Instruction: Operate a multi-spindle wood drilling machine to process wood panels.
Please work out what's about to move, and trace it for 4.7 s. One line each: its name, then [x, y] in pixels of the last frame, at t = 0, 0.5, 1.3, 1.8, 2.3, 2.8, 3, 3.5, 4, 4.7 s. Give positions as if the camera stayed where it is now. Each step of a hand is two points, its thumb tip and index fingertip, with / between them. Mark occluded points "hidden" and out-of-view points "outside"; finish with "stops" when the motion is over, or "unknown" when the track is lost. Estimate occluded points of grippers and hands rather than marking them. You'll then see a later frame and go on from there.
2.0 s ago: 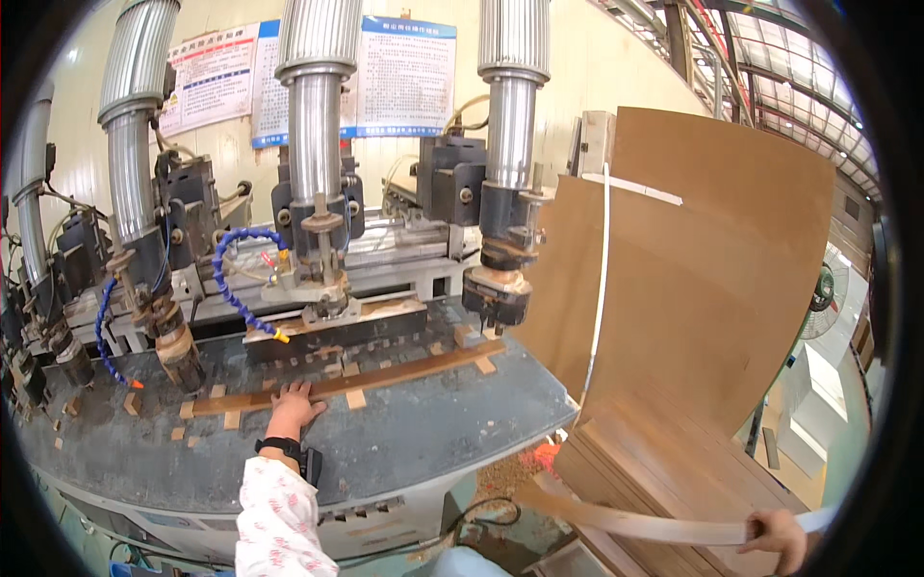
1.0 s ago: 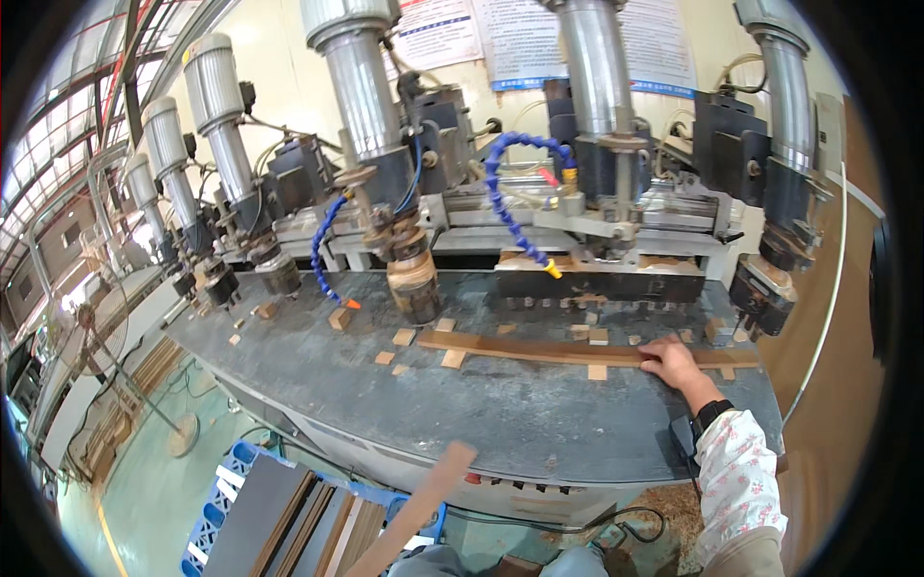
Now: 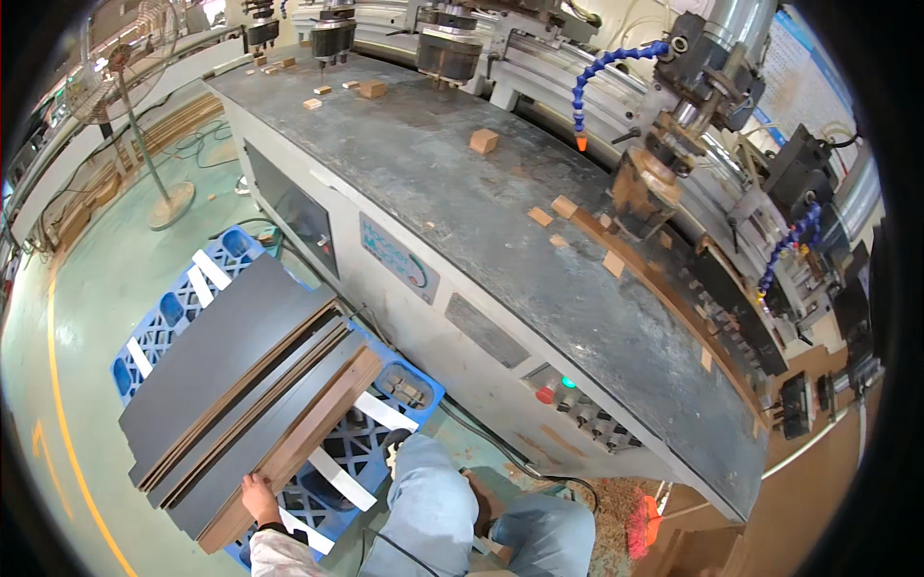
brown wood strip: [296, 449] hidden hidden [433, 431] [433, 431] hidden hidden hidden hidden hidden
brown wood strip: [676, 309] [676, 309] [670, 341] [479, 429] [362, 452] [291, 455] [298, 445] hidden hidden [411, 441]
brown wood strip: hidden outside [758, 530] [689, 360] [667, 316] [679, 310] [679, 310] [679, 310] [693, 340] [547, 466]
brown wood strip: hidden hidden hidden hidden hidden hidden hidden outside outside [707, 374]
left hand: [267, 480]/[262, 480] [507, 347]/[492, 356] [676, 344]/[673, 320] [390, 526]/[384, 497] [316, 524]/[305, 504] [282, 478]/[279, 466] [275, 462]/[272, 457] [559, 347]/[554, 330] [667, 324]/[670, 302] [418, 535]/[413, 500]
right hand: [698, 574]/[695, 574] outside unknown

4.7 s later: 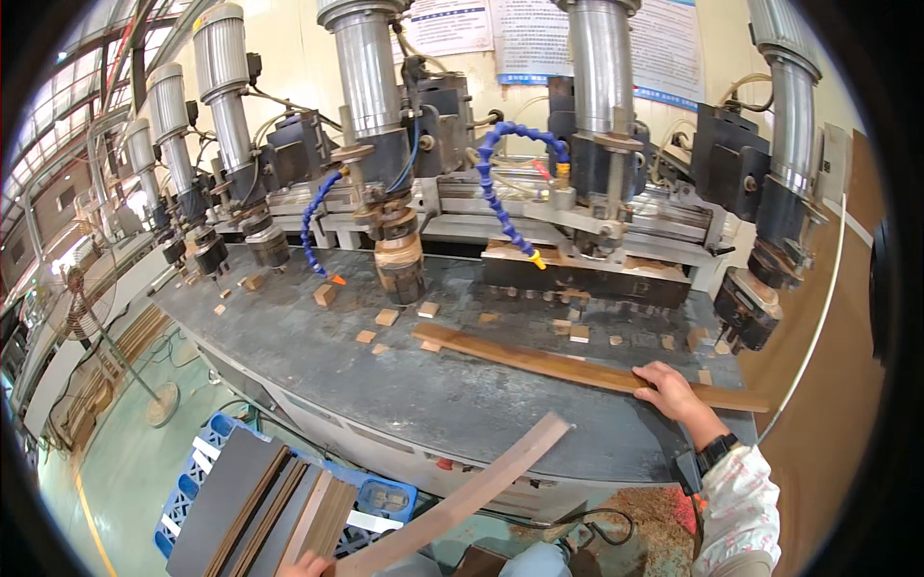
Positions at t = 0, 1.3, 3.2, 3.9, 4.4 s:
brown wood strip: [433, 519] [314, 516] stops
brown wood strip: [592, 374] [547, 333] [563, 345] [428, 502] [340, 562]
brown wood strip: hidden hidden hidden [577, 362] [543, 332]
left hand: outside/[333, 562] outside/[265, 574] [528, 351]/[520, 331] [339, 576]/[329, 542] outside
right hand: [638, 398]/[639, 373] [777, 558]/[782, 551] unknown

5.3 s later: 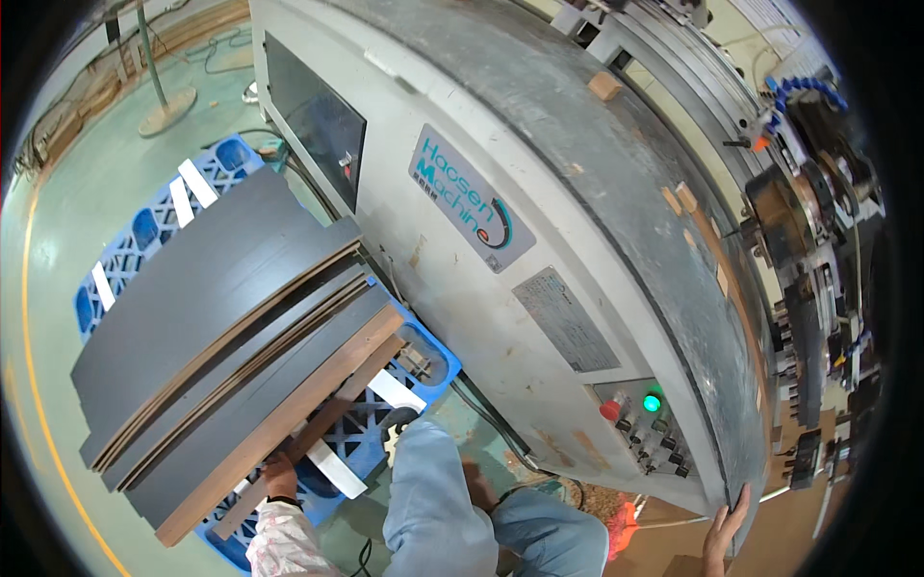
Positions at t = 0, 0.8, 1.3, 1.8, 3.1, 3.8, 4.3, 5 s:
brown wood strip: [741, 310] [741, 310] [741, 310] [735, 350] [336, 455] [318, 418] hidden hidden
brown wood strip: hidden outside outside [758, 536] [739, 341] stops
left hand: [286, 462]/[281, 456] [435, 422]/[417, 435] [730, 353]/[740, 321] [739, 348]/[745, 333] [311, 488]/[300, 482] [295, 435]/[289, 433] [493, 394]/[467, 398] [705, 564]/[709, 545]
right hand: [728, 509]/[749, 490] outside unknown

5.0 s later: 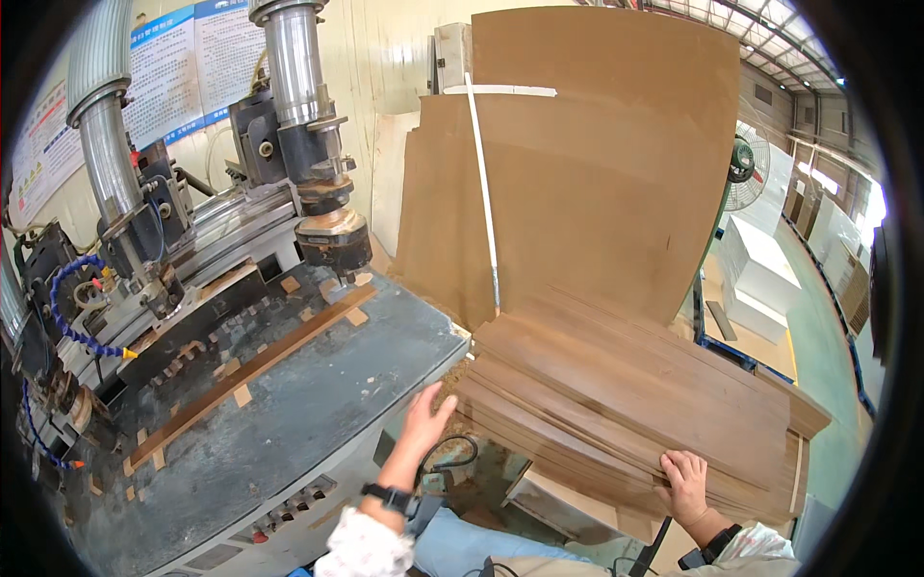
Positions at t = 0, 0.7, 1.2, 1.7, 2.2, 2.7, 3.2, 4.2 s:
brown wood strip: [248, 371] [248, 371] [248, 380] [252, 565] outside outside outside hidden
brown wood strip: hidden hidden [446, 381] [258, 400] [218, 391] [221, 378] stops
left hand: [450, 402]/[435, 388] [407, 389]/[396, 389] [224, 403]/[211, 390] outside outside outside outside [221, 409]/[207, 394]
right hand: [661, 494]/[666, 461] [669, 484]/[674, 451] [631, 386]/[649, 322] [311, 383]/[298, 362] [270, 363]/[260, 348] [334, 406]/[325, 389] [362, 407]/[354, 383] [716, 410]/[734, 366]

